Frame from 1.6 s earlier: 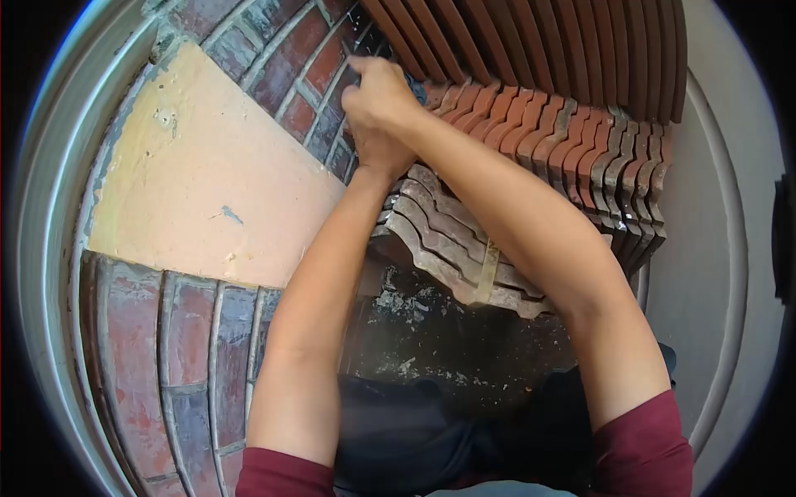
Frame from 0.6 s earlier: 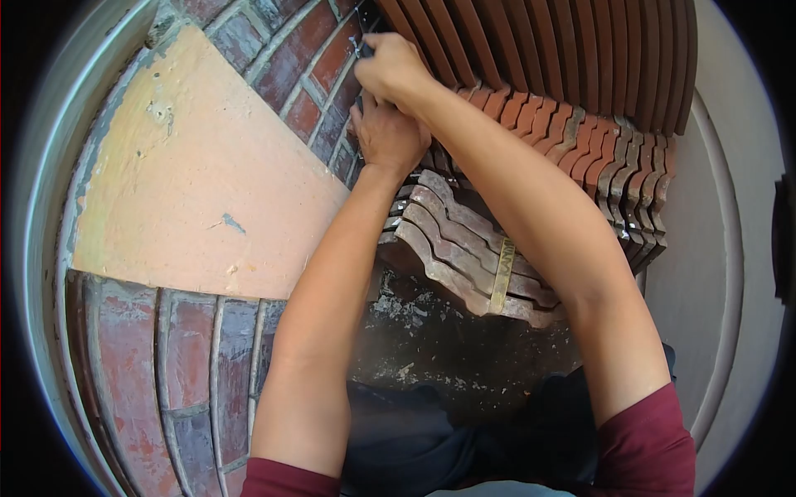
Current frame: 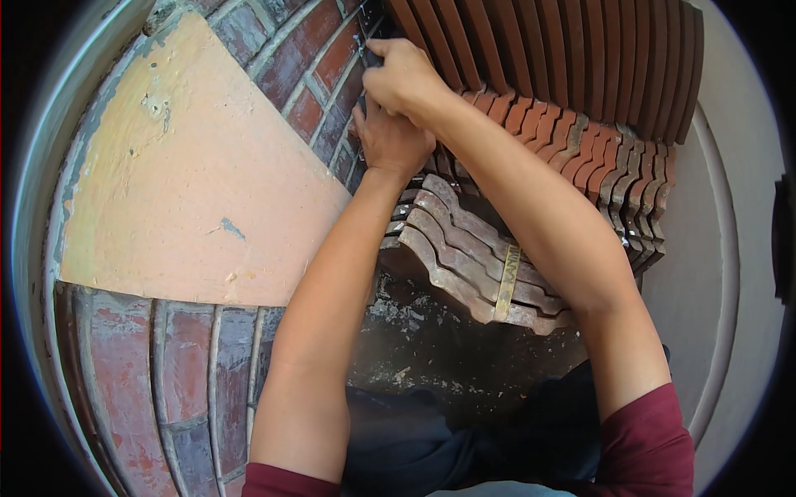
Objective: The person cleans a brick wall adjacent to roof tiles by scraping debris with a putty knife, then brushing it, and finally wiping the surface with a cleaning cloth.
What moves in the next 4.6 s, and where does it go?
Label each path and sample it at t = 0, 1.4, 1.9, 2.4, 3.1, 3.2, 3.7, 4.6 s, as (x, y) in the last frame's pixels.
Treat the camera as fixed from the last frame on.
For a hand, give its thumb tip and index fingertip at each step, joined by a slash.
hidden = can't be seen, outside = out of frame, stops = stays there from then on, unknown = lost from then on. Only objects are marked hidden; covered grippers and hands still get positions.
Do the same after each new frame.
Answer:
blue-handled putty knife: (372, 57) (357, 74) (377, 87) (377, 88) (382, 54) (383, 61) (379, 52) (383, 73)
right hand: (373, 70)/(368, 47) (367, 82)/(367, 32) (370, 68)/(372, 52) (374, 74)/(366, 72) (378, 85)/(389, 77) (376, 89)/(386, 79) (378, 85)/(383, 77) (372, 108)/(384, 97)

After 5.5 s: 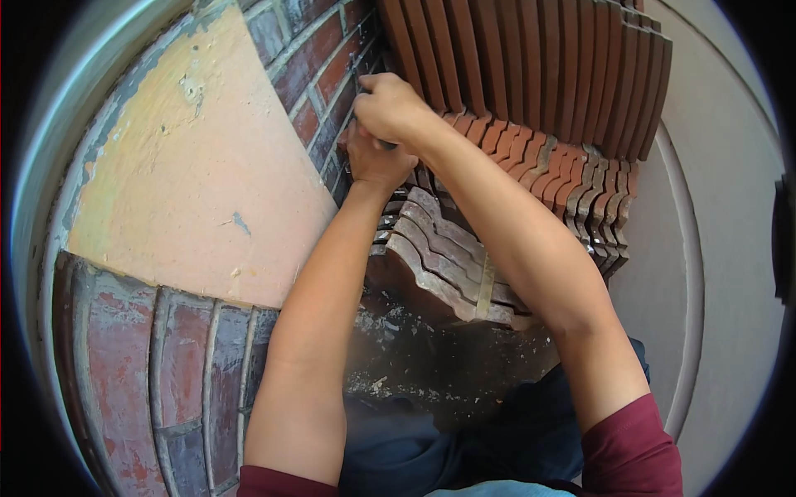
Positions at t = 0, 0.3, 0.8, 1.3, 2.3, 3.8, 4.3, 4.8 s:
blue-handled putty knife: (366, 93) (429, 80) (445, 102) (428, 126) hidden hidden hidden hidden
dark grey cloth with red stripes: hidden (412, 116) (374, 86) (389, 81) (378, 57) (366, 61) (366, 53) (369, 65)
left hand: (415, 136)/(388, 109) (409, 124)/(402, 105) (378, 74)/(357, 74) (378, 61)/(359, 58) (393, 77)/(359, 69) (418, 102)/(361, 77) (402, 95)/(349, 74) (399, 89)/(347, 74)
right hand: (366, 105)/(360, 92) (433, 99)/(422, 79) (451, 124)/(433, 108) (436, 144)/(416, 126) (362, 83)/(358, 80) (354, 89)/(359, 89) (358, 81)/(359, 79) (356, 103)/(359, 98)

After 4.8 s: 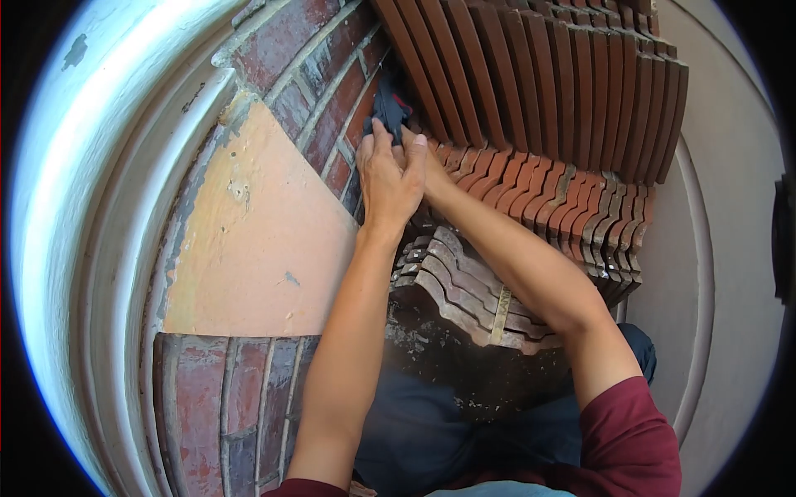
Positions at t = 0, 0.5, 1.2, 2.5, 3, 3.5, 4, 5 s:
dark grey cloth with red stripes: (392, 108) (386, 95) (384, 89) (384, 119) (374, 148) (385, 164) (394, 142) (398, 112)
left hand: (422, 139)/(372, 120) (424, 137)/(389, 115) (428, 133)/(378, 111) (413, 151)/(363, 128) (382, 154)/(361, 146) (374, 149)/(356, 134) (370, 139)/(372, 113) (385, 144)/(392, 124)
right hand: (383, 144)/(386, 136) (386, 117)/(385, 111) (384, 113)/(380, 110) (376, 163)/(374, 157) (399, 211)/(386, 187) (461, 205)/(455, 205) (443, 191)/(427, 185) (400, 148)/(393, 127)

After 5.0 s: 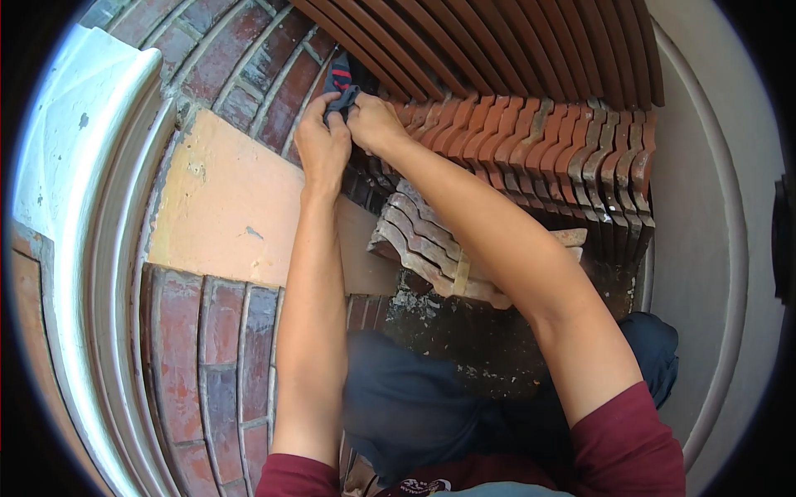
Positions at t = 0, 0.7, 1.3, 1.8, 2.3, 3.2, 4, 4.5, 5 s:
blue-handled putty knife: hidden hidden hidden (362, 83) (356, 74) (345, 105) (473, 124) (493, 124) (493, 124)
dark grey cloth with red stripes: (342, 84) (335, 76) (333, 72) (335, 79) (330, 76) (315, 90) (355, 123) (345, 128) (345, 81)
left hand: (329, 114)/(335, 96) (344, 98)/(334, 94) (338, 95)/(329, 90) (338, 95)/(347, 93) (330, 96)/(339, 91) (292, 104)/(322, 83) (346, 120)/(352, 116) (330, 127)/(339, 114) (347, 184)/(340, 137)
right hand: (353, 115)/(350, 99) (343, 88)/(344, 95) (341, 88)/(343, 78) (354, 106)/(353, 90) (341, 95)/(346, 73) (318, 91)/(336, 80) (487, 139)/(471, 114) (390, 100)/(392, 102) (315, 103)/(332, 86)

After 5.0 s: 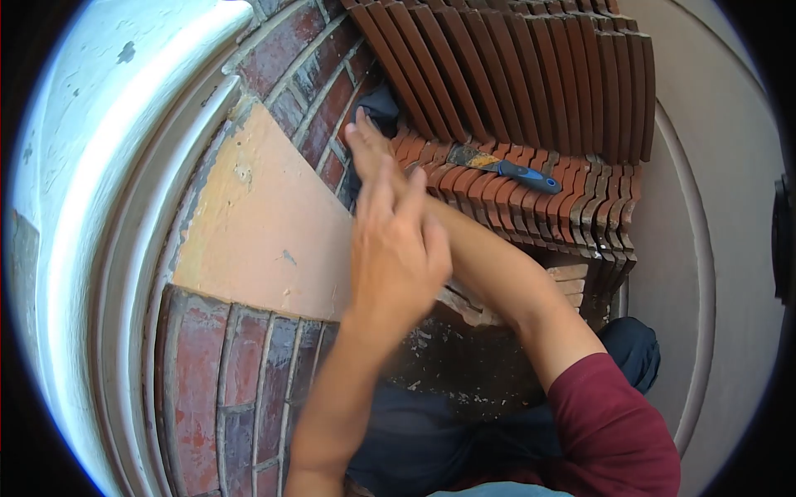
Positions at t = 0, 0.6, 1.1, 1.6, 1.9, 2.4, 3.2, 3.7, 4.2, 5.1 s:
dark grey cloth with red stripes: (379, 109) (382, 105) (381, 146) (381, 147) (377, 151) (378, 157) (378, 155) (380, 106) (383, 104) (373, 126)
left hand: (424, 218)/(415, 170) (429, 255)/(432, 231) (441, 253)/(443, 234) (448, 258)/(443, 240) (439, 263)/(432, 244) (446, 266)/(438, 246) (449, 276)/(440, 255) (451, 276)/(443, 253) (456, 269)/(447, 248) (459, 271)/(449, 250)
right hand: (350, 125)/(362, 111) (353, 102)/(369, 93) (371, 94)/(375, 83) (372, 89)/(377, 80) (369, 90)/(371, 76) (371, 94)/(370, 73) (370, 108)/(371, 70) (367, 133)/(365, 91) (365, 133)/(372, 93) (374, 121)/(372, 107)

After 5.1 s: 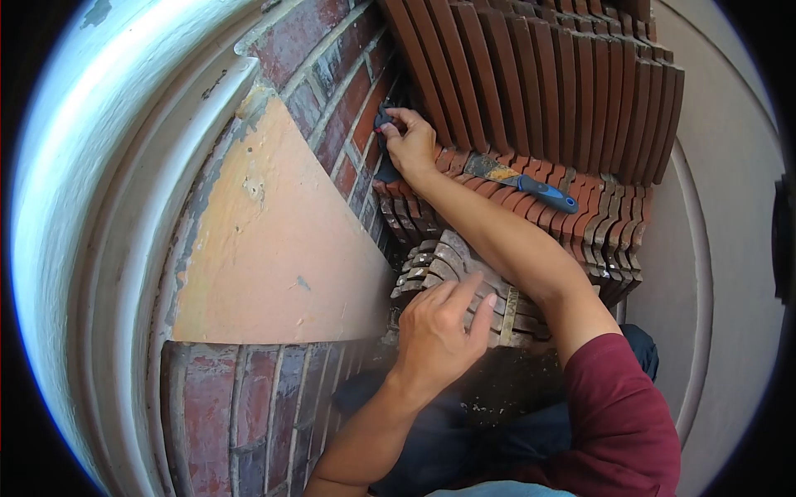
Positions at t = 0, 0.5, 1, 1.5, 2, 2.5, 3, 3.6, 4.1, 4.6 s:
dark grey cloth with red stripes: (387, 127) (386, 114) (388, 110) (385, 118) (375, 130) (357, 161) (384, 122) (389, 152) (387, 156) (388, 159)
right hand: (388, 122)/(387, 106) (389, 109)/(391, 100) (388, 107)/(393, 98) (385, 121)/(388, 111) (372, 125)/(374, 120) (341, 163)/(350, 159) (362, 134)/(374, 112) (389, 104)/(389, 71) stops

